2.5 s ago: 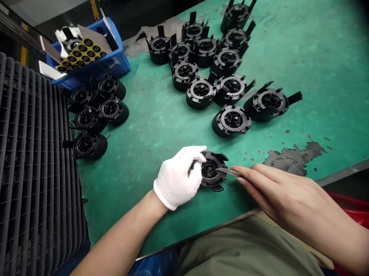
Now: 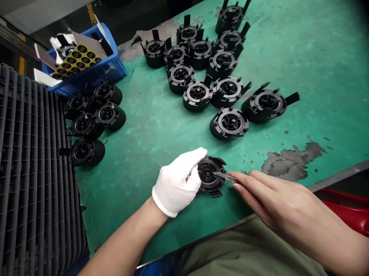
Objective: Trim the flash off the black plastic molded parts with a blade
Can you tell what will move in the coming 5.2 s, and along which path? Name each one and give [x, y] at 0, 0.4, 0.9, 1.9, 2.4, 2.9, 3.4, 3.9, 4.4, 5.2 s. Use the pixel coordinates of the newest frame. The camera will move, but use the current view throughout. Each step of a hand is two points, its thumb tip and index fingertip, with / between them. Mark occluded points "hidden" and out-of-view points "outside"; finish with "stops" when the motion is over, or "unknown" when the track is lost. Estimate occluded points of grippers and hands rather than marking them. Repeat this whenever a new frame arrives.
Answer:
thin metal trimming blade: [230, 178] [231, 178] [231, 177] [231, 178] [230, 175] [227, 170] [225, 166] [239, 158] [244, 151] [239, 166]
left hand: [192, 162]/[206, 152] [192, 162]/[207, 152] [192, 162]/[207, 152] [192, 162]/[206, 151] [192, 161]/[207, 152] [192, 163]/[207, 153] [195, 162]/[208, 153] [193, 161]/[209, 153] [227, 210]/[198, 142] [216, 184]/[207, 149]
right hand: [239, 190]/[228, 177] [239, 191]/[223, 172] [240, 193]/[226, 173] [271, 199]/[228, 176] [269, 183]/[229, 174] [244, 159]/[232, 164] [230, 165]/[230, 167] [251, 158]/[235, 157] [238, 155]/[227, 147] [247, 175]/[234, 163]

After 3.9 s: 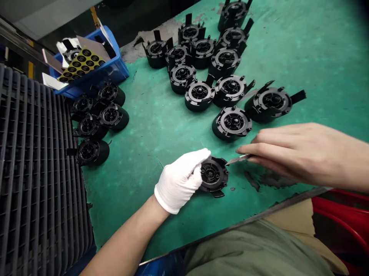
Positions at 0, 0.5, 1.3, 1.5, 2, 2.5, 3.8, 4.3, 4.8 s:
thin metal trimming blade: [242, 158] [247, 151] [242, 167] [239, 163] [233, 161] [228, 156] hidden hidden [231, 162]
left hand: [196, 161]/[211, 154] [229, 210]/[200, 142] [218, 184]/[210, 149] [227, 203]/[212, 147] [228, 196]/[213, 151] [225, 195]/[212, 150] unknown
right hand: [254, 159]/[238, 157] [241, 155]/[229, 147] [250, 175]/[237, 163] [255, 169]/[238, 159] [262, 159]/[233, 157] [243, 147]/[220, 153] unknown

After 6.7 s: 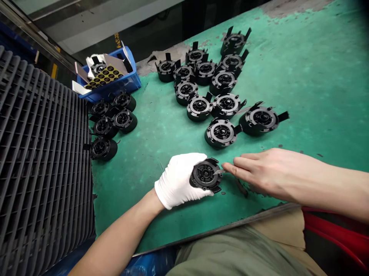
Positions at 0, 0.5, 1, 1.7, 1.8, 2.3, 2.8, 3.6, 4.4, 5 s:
round black plastic molded part: [206, 175] [206, 174] [206, 174] [206, 174] [206, 174] [208, 173] [208, 172] [207, 172] [207, 165] [208, 175]
thin metal trimming blade: [224, 171] [232, 182] [226, 181] [223, 177] [223, 176] [244, 170] [246, 161] [225, 173] [244, 164] [230, 187]
left hand: [222, 196]/[211, 167] [216, 195]/[197, 170] [218, 197]/[204, 180] [217, 197]/[203, 179] [216, 195]/[204, 180] [218, 195]/[202, 180] [219, 196]/[203, 180] [216, 186]/[209, 157] [214, 184]/[197, 165] [224, 203]/[208, 159]
right hand: [246, 169]/[222, 167] [247, 186]/[230, 173] [250, 189]/[226, 177] [247, 183]/[226, 176] [246, 182]/[226, 174] [250, 178]/[235, 163] [240, 167]/[231, 143] [256, 185]/[227, 170] [246, 171]/[232, 164] [238, 197]/[226, 178]

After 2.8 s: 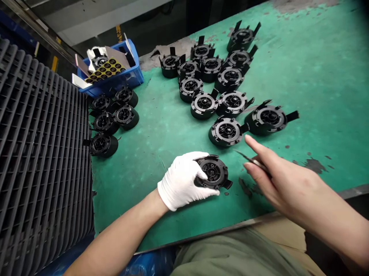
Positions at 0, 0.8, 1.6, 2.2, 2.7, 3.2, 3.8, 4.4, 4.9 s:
round black plastic molded part: [212, 172] [211, 171] [211, 164] [212, 175] [212, 178] [211, 178] [211, 176] [217, 181] [217, 181]
thin metal trimming blade: [254, 162] [230, 173] [250, 164] [235, 188] [230, 187] [230, 185] [237, 182] stops
left hand: [223, 196]/[206, 180] [219, 186]/[214, 156] [217, 184]/[200, 164] [228, 204]/[212, 158] [226, 201]/[214, 173] [223, 194]/[212, 163] [222, 200]/[210, 151] [220, 204]/[221, 159] [222, 197]/[220, 162]
right hand: [247, 167]/[238, 142] [262, 187]/[232, 170] [252, 172]/[238, 164] [243, 199]/[231, 178] [240, 200]/[226, 184] [243, 196]/[228, 181] [250, 192]/[234, 176] [265, 182]/[230, 174] [270, 179]/[230, 177]

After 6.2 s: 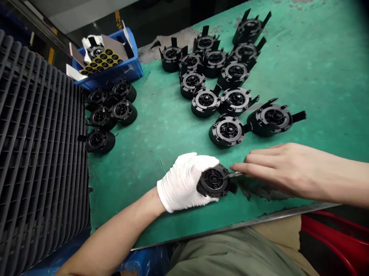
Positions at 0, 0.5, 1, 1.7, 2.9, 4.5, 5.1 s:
round black plastic molded part: [215, 180] [207, 175] [208, 176] [206, 174] [208, 177] [208, 176] [203, 170]
thin metal trimming blade: [235, 175] [231, 183] [223, 184] [221, 180] [232, 182] [230, 176] [255, 173]
left hand: [220, 197]/[216, 166] [224, 202]/[202, 164] [223, 199]/[213, 168] [216, 194]/[202, 166] [217, 193]/[210, 152] [214, 192]/[210, 155] [198, 183]/[202, 145]
right hand: [252, 168]/[231, 172] [237, 197]/[224, 172] [242, 201]/[220, 175] [250, 200]/[224, 175] [253, 203]/[231, 172] [259, 184]/[226, 174] [256, 180]/[241, 169]

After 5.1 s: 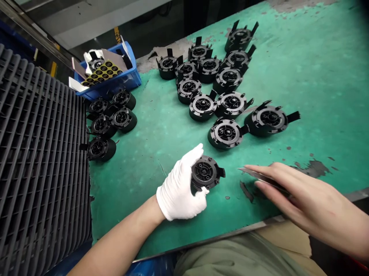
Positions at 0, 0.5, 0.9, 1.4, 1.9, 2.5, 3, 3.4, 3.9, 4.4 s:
round black plastic molded part: [205, 173] [207, 176] [206, 176] [209, 178] [210, 180] [217, 185] [216, 197] outside [356, 140] [237, 200]
thin metal trimming blade: [257, 175] [252, 167] [232, 158] [227, 203] [237, 205] [261, 191] [238, 211] hidden hidden hidden
left hand: [200, 187]/[202, 148] [199, 191]/[206, 153] [199, 191]/[206, 152] [205, 191]/[208, 155] [216, 195]/[210, 162] [229, 222]/[206, 160] [236, 199]/[239, 185] [201, 175]/[201, 160] [205, 173]/[204, 164] [245, 229]/[222, 176]
right hand: [258, 182]/[242, 171] [245, 167]/[231, 168] [238, 161]/[220, 151] [236, 197]/[221, 189] [244, 200]/[219, 185] [247, 191]/[230, 169] [210, 218]/[231, 164] outside [355, 144]/outside unknown

